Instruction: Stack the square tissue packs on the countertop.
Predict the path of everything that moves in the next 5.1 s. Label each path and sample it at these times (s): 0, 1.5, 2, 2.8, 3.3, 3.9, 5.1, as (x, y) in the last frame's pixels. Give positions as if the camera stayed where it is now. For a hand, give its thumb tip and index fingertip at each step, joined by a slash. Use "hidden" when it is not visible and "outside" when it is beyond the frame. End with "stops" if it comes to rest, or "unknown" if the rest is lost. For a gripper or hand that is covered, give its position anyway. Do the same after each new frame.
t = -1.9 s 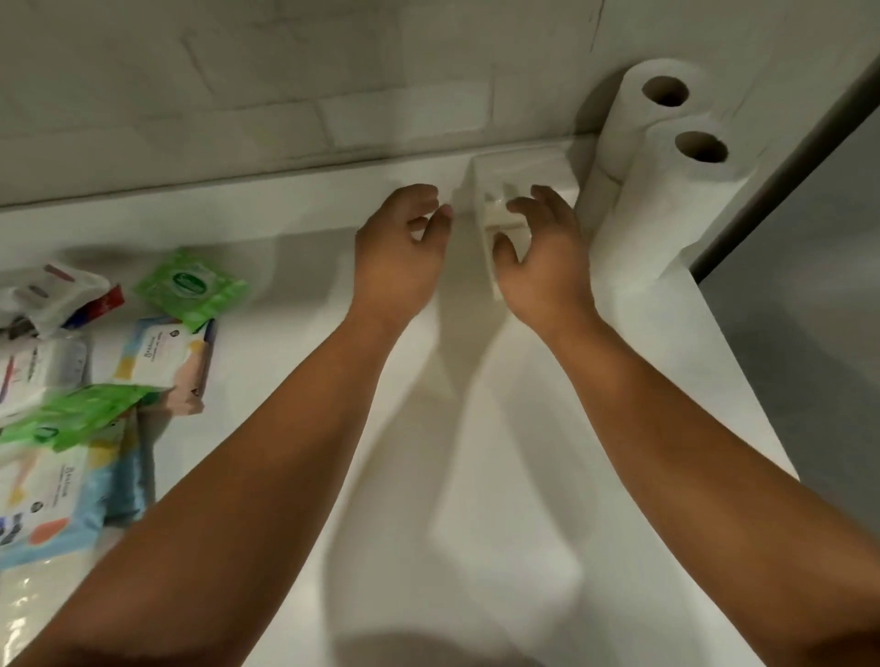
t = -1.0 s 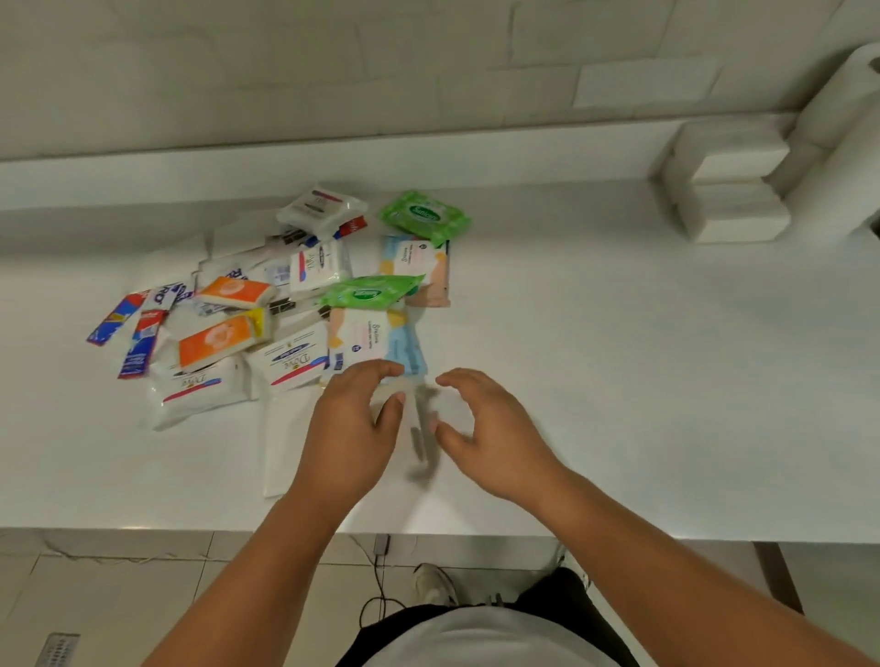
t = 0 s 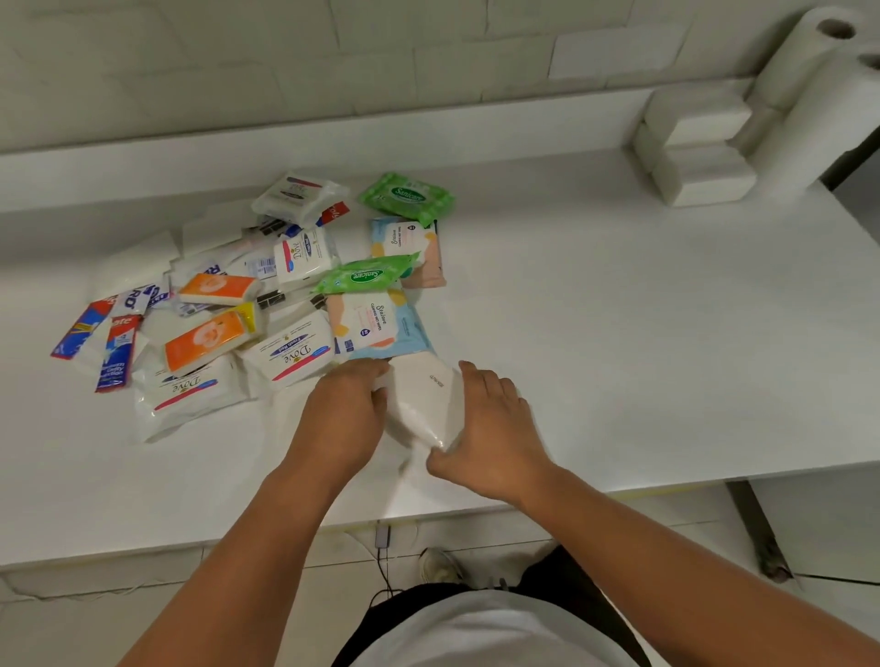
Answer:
white square tissue pack: (424, 399) (729, 154) (712, 144) (705, 146) (715, 149) stops
white square tissue pack: (286, 419) (286, 419) (286, 419) (286, 419) (286, 419) (286, 419) (320, 413)
left hand: (379, 385)/(385, 358) (716, 156)/(690, 157) (734, 158)/(689, 135) (736, 169)/(675, 137) (696, 177)/(671, 159) (453, 323)/(448, 298) (262, 369)/(255, 360)
right hand: (429, 453)/(459, 362) (778, 145)/(762, 145) (753, 133)/(738, 134) (755, 124)/(761, 100) (737, 153)/(733, 131) (487, 334)/(473, 306) (338, 438)/(321, 376)

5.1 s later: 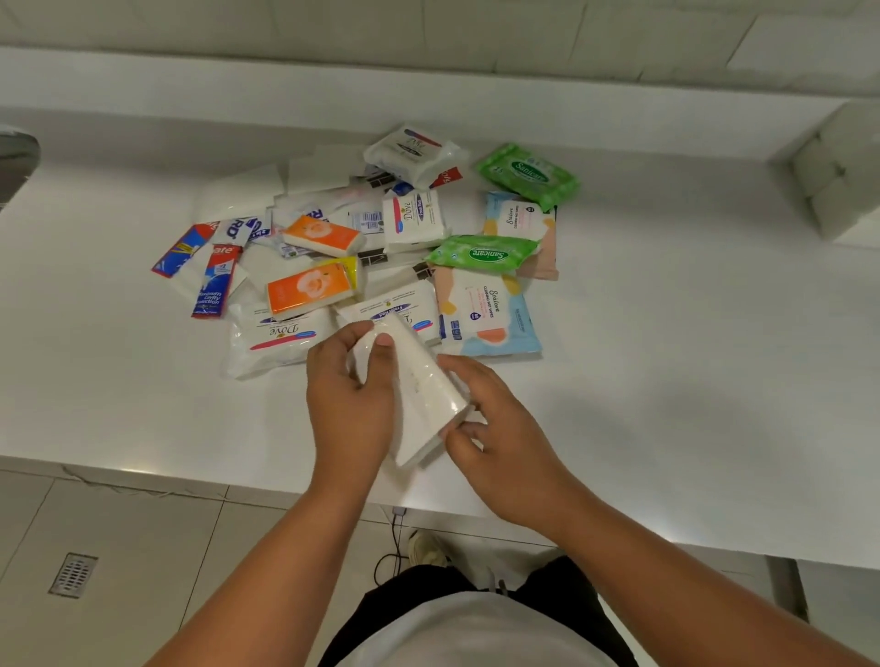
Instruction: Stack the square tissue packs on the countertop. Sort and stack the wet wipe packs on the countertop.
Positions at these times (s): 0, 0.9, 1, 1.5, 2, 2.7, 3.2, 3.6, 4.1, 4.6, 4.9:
white square tissue pack: (413, 389) (744, 239) (798, 222) outside (858, 109) (868, 99) outside stops
white Dove tissue pack: (401, 311) (401, 311) (401, 311) (401, 311) (401, 311) (401, 311) (401, 311) (401, 311) (401, 311) (402, 335) (386, 348)
left hand: (379, 335)/(372, 324) (804, 228)/(770, 189) (879, 211)/(830, 171) outside outside outside (852, 149)/(833, 128) (597, 281)/(592, 255) (405, 352)/(388, 306) (413, 371)/(371, 321) (400, 378)/(345, 340)
right hand: (444, 426)/(439, 356) outside/(879, 197) outside outside outside outside outside (645, 296)/(641, 260) (434, 367)/(425, 336) (418, 376)/(411, 371) (402, 360)/(391, 367)

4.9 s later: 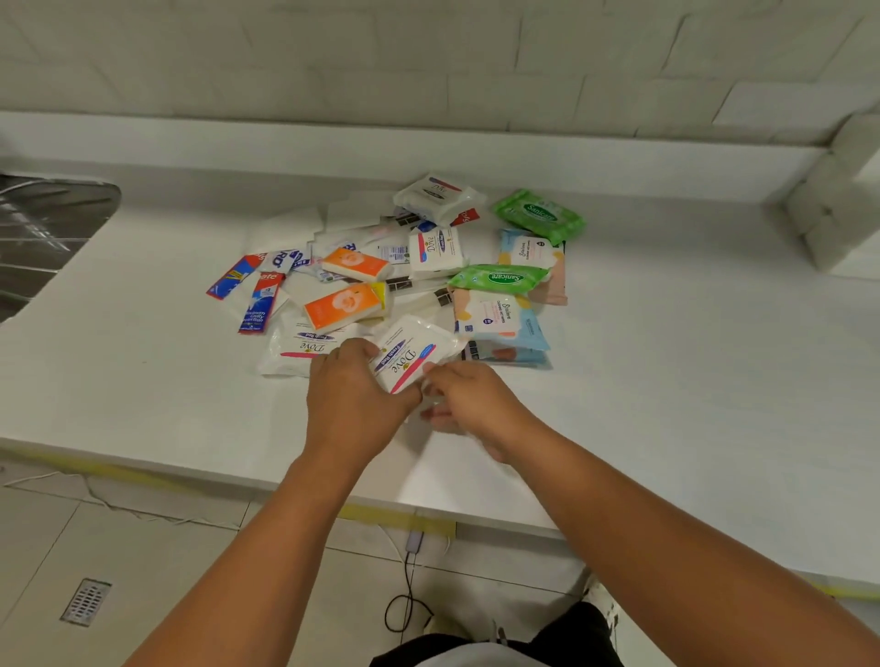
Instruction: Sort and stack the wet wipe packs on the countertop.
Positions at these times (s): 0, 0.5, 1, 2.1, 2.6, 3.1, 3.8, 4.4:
white Dove tissue pack: (410, 355) (509, 318) (677, 306) (730, 221) (740, 205) stops
left hand: (422, 382)/(374, 348) (476, 306)/(454, 286) (668, 274)/(660, 281) (718, 244)/(704, 218) (726, 228)/(716, 202) (729, 223)/(714, 193) (659, 245)/(647, 225) (387, 316)/(379, 295)
right hand: (424, 365)/(414, 373) (514, 292)/(507, 287) (713, 304)/(694, 282) (762, 238)/(777, 212) (761, 232)/(769, 206) (772, 224)/(769, 199) (694, 256)/(683, 234) (439, 317)/(435, 293)

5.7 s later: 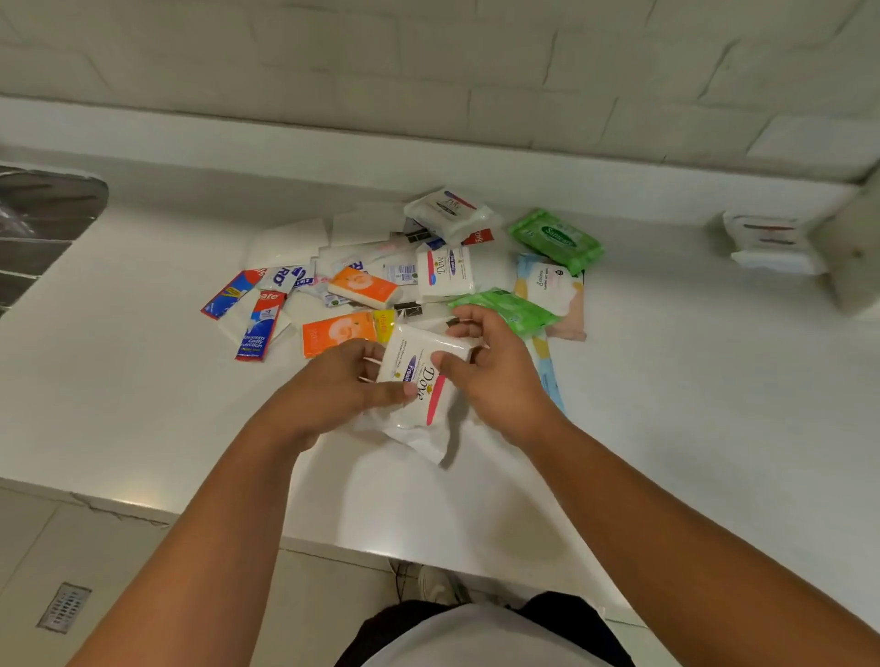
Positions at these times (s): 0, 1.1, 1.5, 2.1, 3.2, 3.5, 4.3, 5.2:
white Dove tissue pack: (419, 385) (759, 327) (779, 304) (776, 283) (770, 279) (770, 278) (784, 281) (784, 281)
left hand: (420, 386)/(398, 364) (754, 319)/(722, 310) (792, 319)/(771, 286) (789, 295)/(767, 266) (777, 303)/(762, 273) (777, 301)/(759, 269) (595, 265)/(587, 243) (441, 254)/(417, 244)
right hand: (434, 357)/(449, 316) (805, 354)/(814, 327) (821, 332)/(831, 307) (805, 307)/(814, 288) (798, 274)/(793, 274) (796, 272)/(795, 260) (630, 267)/(625, 251) (465, 261)/(471, 266)

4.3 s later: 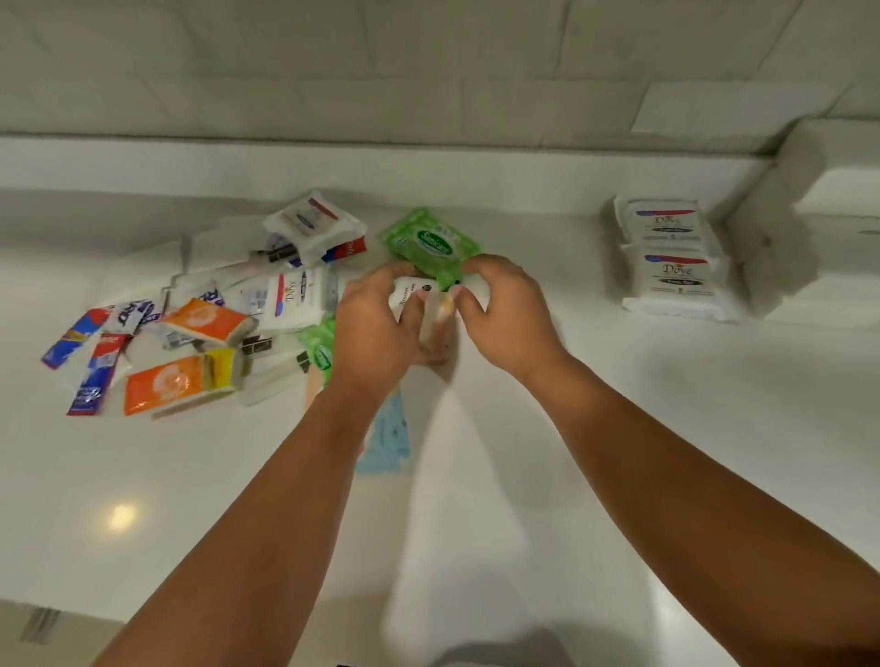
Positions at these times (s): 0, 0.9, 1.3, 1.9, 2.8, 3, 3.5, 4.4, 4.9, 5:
white Dove tissue pack: (296, 296) (285, 288) (304, 266) (525, 289) (675, 195) (669, 207) stops
left hand: (418, 292)/(411, 265) (264, 286)/(247, 273) (259, 250)/(245, 229) (494, 280)/(493, 279) (651, 207)/(662, 202) (647, 215)/(634, 205) (646, 207)/(645, 212) (484, 220)/(483, 210) (290, 218)/(291, 209) (281, 217)/(281, 207)
right hand: (461, 290)/(463, 268) (298, 289)/(308, 293) (305, 260)/(328, 257) (562, 273)/(560, 282) (726, 225)/(718, 218) (720, 219)/(709, 212) (728, 214)/(701, 213) (539, 218)/(540, 199) (345, 233)/(353, 220) (330, 237)/(342, 227)

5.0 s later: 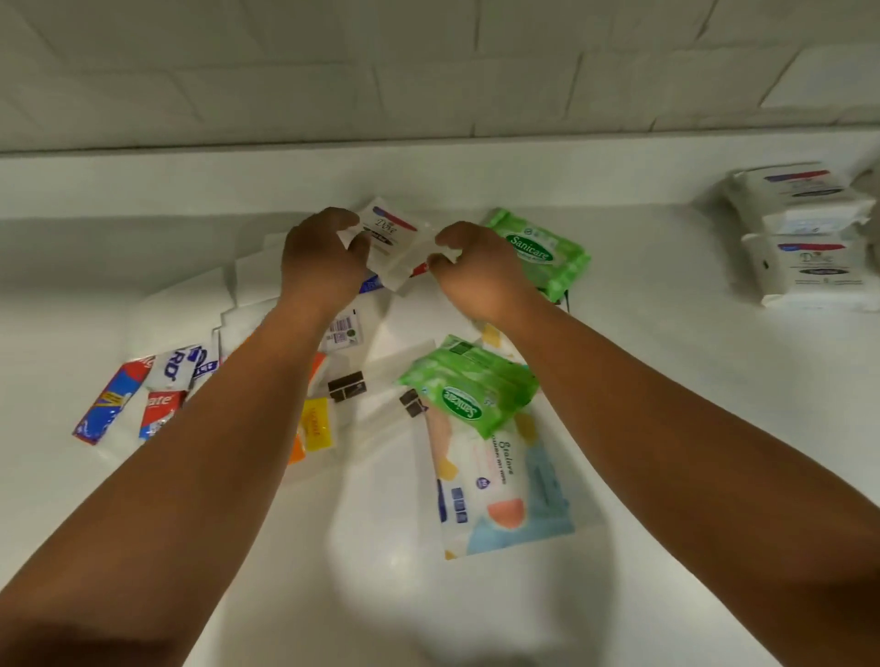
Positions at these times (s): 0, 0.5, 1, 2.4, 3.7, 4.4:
white Dove tissue pack: (392, 239) (391, 240) (404, 231) (819, 252) (817, 247) (831, 249)
left hand: (364, 232)/(356, 220) (373, 229)/(361, 218) (394, 242)/(371, 214) (816, 239)/(807, 258) (805, 241)/(782, 264) (586, 267)/(571, 252)
right hand: (433, 253)/(438, 239) (396, 269)/(406, 255) (428, 249)/(444, 227) (862, 277)/(858, 256) (853, 272)/outside (650, 302)/(648, 271)

